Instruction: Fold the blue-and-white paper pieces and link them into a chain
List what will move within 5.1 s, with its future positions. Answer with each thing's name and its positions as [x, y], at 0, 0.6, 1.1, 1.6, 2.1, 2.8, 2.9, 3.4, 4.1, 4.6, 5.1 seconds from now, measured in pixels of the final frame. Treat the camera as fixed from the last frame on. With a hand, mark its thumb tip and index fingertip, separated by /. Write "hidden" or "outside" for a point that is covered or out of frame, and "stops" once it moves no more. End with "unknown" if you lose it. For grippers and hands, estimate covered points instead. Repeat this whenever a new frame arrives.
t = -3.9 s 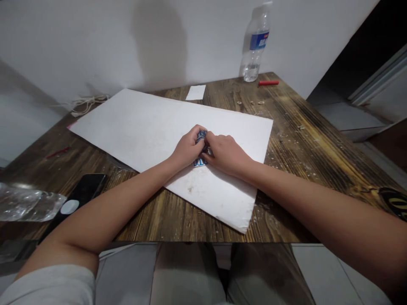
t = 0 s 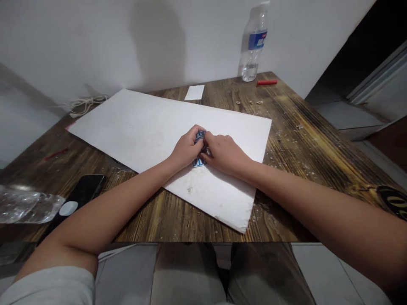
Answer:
left hand: [204, 141]/[206, 137] [203, 141]/[207, 137] [204, 141]/[206, 137] [204, 140]/[206, 136] [207, 137]/[204, 135] [210, 139]/[203, 136] [209, 136]/[203, 136] stops
right hand: [203, 152]/[203, 144] [203, 151]/[203, 143] [208, 148]/[205, 146] [205, 149]/[204, 144] [203, 149]/[206, 143] [205, 147]/[206, 131] [206, 145]/[206, 132] [210, 137]/[211, 136] [213, 133]/[212, 134] [211, 133]/[211, 134] [206, 136]/[207, 138]

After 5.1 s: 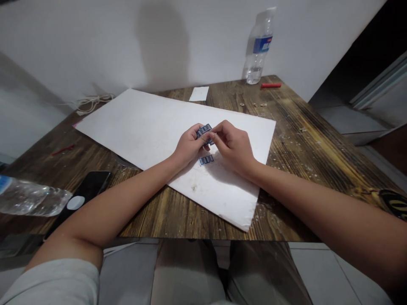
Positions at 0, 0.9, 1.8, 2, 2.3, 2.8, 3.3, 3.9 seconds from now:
right hand: [211, 135]/[212, 137] [210, 140]/[211, 142] [208, 140]/[208, 143] [208, 141]/[207, 143] [205, 143]/[205, 146] [202, 148]/[204, 151] [205, 145]/[205, 147] [207, 143]/[205, 145]

